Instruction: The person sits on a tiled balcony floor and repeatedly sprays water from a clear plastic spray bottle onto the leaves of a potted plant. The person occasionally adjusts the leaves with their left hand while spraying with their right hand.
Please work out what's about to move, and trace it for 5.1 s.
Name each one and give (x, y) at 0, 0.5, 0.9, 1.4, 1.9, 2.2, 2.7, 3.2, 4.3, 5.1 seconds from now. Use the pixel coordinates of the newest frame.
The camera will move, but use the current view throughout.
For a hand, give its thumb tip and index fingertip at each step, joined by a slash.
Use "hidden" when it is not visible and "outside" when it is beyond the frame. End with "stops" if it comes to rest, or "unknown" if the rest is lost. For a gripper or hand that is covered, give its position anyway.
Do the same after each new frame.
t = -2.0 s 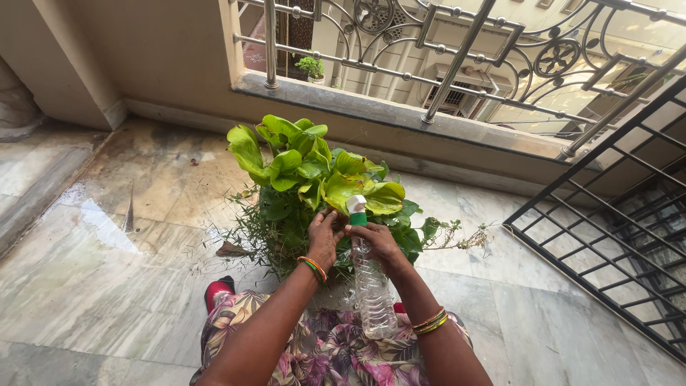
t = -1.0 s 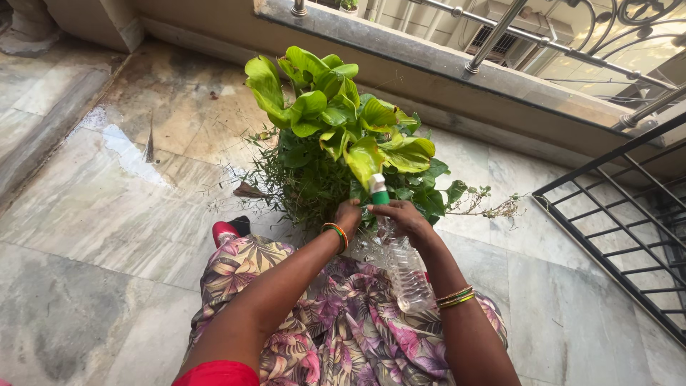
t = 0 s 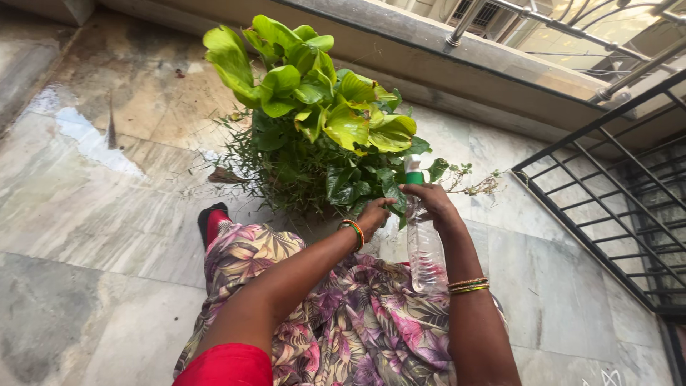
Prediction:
clear plastic spray bottle: (422, 228) (421, 229) (416, 233) (406, 234) (396, 228) (384, 225) (395, 211) (385, 212) (381, 198) (369, 204)
left hand: (388, 216)/(395, 204) (389, 204)/(388, 194) (382, 195)/(379, 188) (357, 189)/(344, 177) (362, 196)/(356, 186) (355, 188)/(355, 178) (350, 164)/(349, 157) (350, 145)/(355, 146) (354, 174)/(359, 179) (333, 157)/(334, 158)
right hand: (403, 189)/(407, 193) (405, 187)/(406, 194) (396, 194)/(399, 198) (383, 196)/(387, 197) (375, 189)/(376, 193) (368, 186)/(367, 190) (384, 171)/(382, 170) (382, 166)/(374, 168) (387, 148)/(369, 146) (363, 156)/(342, 160)

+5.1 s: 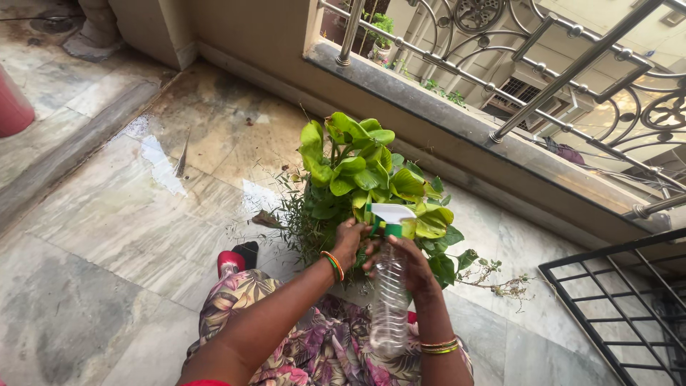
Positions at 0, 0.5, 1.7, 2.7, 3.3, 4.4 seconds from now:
left hand: (364, 224)/(365, 225) (367, 227)/(367, 223) (359, 231)/(363, 218) (356, 221)/(352, 226) (356, 222)/(354, 225) (347, 217)/(344, 222)
right hand: (393, 237)/(373, 235) (376, 238)/(372, 240) (371, 238)/(371, 245) stops

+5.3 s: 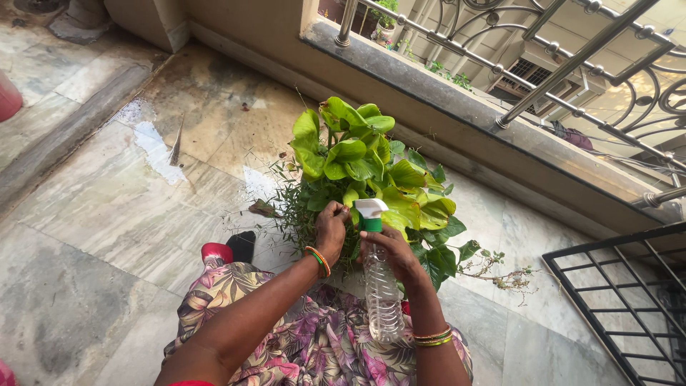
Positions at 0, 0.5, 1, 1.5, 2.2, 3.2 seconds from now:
clear plastic spray bottle: (379, 274) (379, 276) (381, 272) (378, 273) (411, 271) (414, 278)
left hand: (346, 209)/(348, 216) (350, 212)/(351, 217) (347, 200)/(347, 211) (354, 208)/(360, 214) (376, 221)/(388, 230) (389, 227)/(393, 228)
right hand: (364, 234)/(364, 235) (361, 234)/(363, 237) (370, 232)/(365, 227) (367, 233)/(363, 232) (425, 233)/(405, 218) (409, 234)/(406, 237)

